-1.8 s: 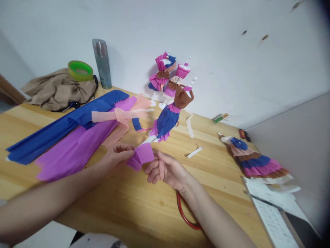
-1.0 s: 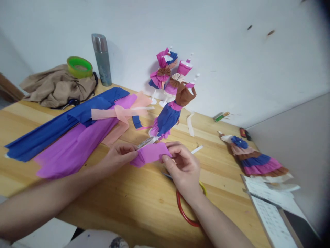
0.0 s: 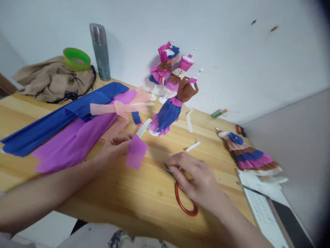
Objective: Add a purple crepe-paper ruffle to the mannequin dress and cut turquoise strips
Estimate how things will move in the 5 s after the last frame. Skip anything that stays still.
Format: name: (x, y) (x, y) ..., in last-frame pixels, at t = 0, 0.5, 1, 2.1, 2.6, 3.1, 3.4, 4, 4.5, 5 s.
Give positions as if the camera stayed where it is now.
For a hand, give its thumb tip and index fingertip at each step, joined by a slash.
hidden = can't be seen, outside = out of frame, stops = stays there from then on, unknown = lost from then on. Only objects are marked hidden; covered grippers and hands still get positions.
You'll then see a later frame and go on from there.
red and yellow scissors: (180, 193) (180, 184) (194, 185) (171, 174) (170, 174) (171, 174) (171, 172) stops
purple crepe-paper ruffle: (138, 154) (137, 152) (137, 151) (139, 161) (138, 164) (139, 165) (140, 166) (142, 167) (143, 164) (144, 160)
white tape roll: (145, 132) (143, 127) (141, 125) (147, 131) (147, 132) stops
right hand: (172, 169)/(165, 169) (193, 197)/(179, 177) (209, 204)/(174, 178) (191, 165)/(155, 183) (181, 172)/(153, 183) (180, 179)/(153, 178) (181, 179)/(154, 175) (175, 176)/(158, 178) (177, 178)/(158, 176) (164, 180)/(156, 176)

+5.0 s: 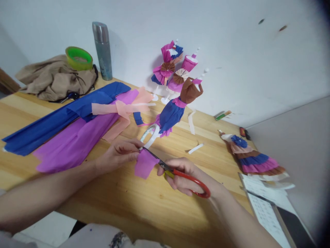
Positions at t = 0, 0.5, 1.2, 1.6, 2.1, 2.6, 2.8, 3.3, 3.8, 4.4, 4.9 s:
red and yellow scissors: (174, 174) (172, 180) (178, 171) (174, 168) (172, 167) (172, 167) (172, 167) (175, 169) (185, 192) (185, 192) (176, 173)
purple crepe-paper ruffle: (145, 162) (141, 143) (145, 147) (145, 148) (145, 150) (145, 150) (146, 150) (146, 152) (146, 183) (155, 174) (157, 169)
white tape roll: (150, 135) (141, 126) (144, 130) (146, 132) (146, 133) (146, 133) (147, 133) (150, 134) (163, 187) (170, 161) (179, 166)
left hand: (142, 155)/(144, 160) (137, 139)/(132, 147) (143, 145)/(140, 156) (145, 147)/(141, 158) (145, 148)/(142, 159) (145, 148)/(143, 158) (145, 148)/(143, 159) (144, 149)/(140, 160) (157, 182)/(148, 189) (161, 169)/(147, 175) (164, 157)/(154, 168)
right hand: (166, 183)/(157, 178) (181, 191)/(165, 172) (173, 182)/(169, 163) (168, 168)/(166, 154) (166, 166)/(165, 153) (167, 166)/(165, 154) (166, 166)/(164, 154) (187, 181)/(171, 164) (170, 177)/(154, 171) (177, 162)/(172, 159) (182, 185)/(176, 167)

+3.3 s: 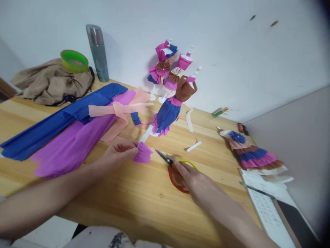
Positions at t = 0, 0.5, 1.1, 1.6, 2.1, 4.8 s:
red and yellow scissors: (174, 168) (183, 190) (183, 190) (175, 172) (204, 198) (183, 186)
purple crepe-paper ruffle: (144, 152) (145, 183) (153, 173) (155, 168) hidden (155, 155)
white tape roll: (147, 134) (161, 186) (167, 160) (176, 164) hidden (170, 156)
left hand: (141, 149)/(138, 160) (155, 181)/(147, 188) (159, 168)/(146, 174) (161, 156)/(151, 167) unknown
right hand: (186, 179)/(170, 163) (168, 176)/(152, 170) (175, 161)/(170, 157) (182, 184)/(176, 165) (212, 212)/(193, 188) (167, 190)/(162, 173)

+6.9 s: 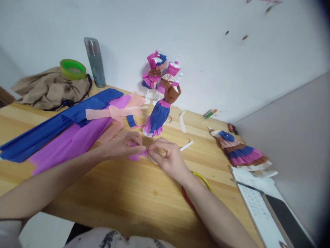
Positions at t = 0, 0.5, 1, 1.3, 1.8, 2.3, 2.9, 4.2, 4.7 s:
purple crepe-paper ruffle: (141, 149) (145, 146) (149, 137) (149, 136) (149, 136) (149, 135) (151, 135) (151, 132) (151, 131)
left hand: (146, 148)/(138, 154) (139, 126)/(138, 130) (142, 123)/(142, 130) (144, 122)/(147, 127) (141, 122)/(145, 128) (144, 129)/(141, 132) (149, 137)/(142, 133) (148, 128)/(145, 128) (149, 128)/(144, 123)
right hand: (148, 150)/(149, 156) (153, 145)/(153, 149) (155, 141)/(153, 138) (156, 140)/(155, 138) (156, 138)/(157, 137) (156, 140)/(155, 137) (157, 138)/(158, 138) (157, 137)/(156, 133) (156, 136)/(156, 132)

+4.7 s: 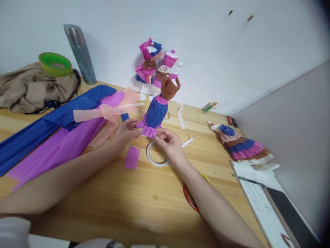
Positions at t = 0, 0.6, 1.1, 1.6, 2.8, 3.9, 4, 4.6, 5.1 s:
left hand: (145, 129)/(139, 123) (147, 130)/(139, 119) (146, 128)/(142, 119) (145, 128)/(140, 117) (148, 130)/(142, 117) (150, 129)/(144, 113) stops
right hand: (154, 137)/(153, 132) (154, 136)/(154, 131) (154, 136)/(154, 132) (154, 136)/(154, 133) (154, 136)/(154, 132) (154, 135)/(152, 131) (154, 135)/(152, 130) (154, 139)/(153, 126) (156, 137)/(160, 124)

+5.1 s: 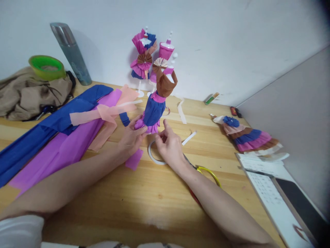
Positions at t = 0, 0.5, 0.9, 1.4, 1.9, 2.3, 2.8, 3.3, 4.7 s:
purple crepe-paper ruffle: (149, 128) (149, 128) (148, 128) (147, 128) (147, 128) (146, 128) (147, 129) (148, 130) (143, 131)
left hand: (150, 127)/(144, 111) (149, 127)/(143, 113) (149, 127)/(143, 112) (143, 124)/(140, 114) (143, 123)/(142, 113) (142, 120)/(141, 111) unknown
right hand: (156, 135)/(159, 121) (155, 133)/(155, 127) (153, 135)/(153, 127) (154, 135)/(154, 130) (152, 136)/(153, 132) (151, 137)/(151, 133) (173, 124)/(172, 119) (161, 109)/(168, 90) (154, 96)/(151, 87)

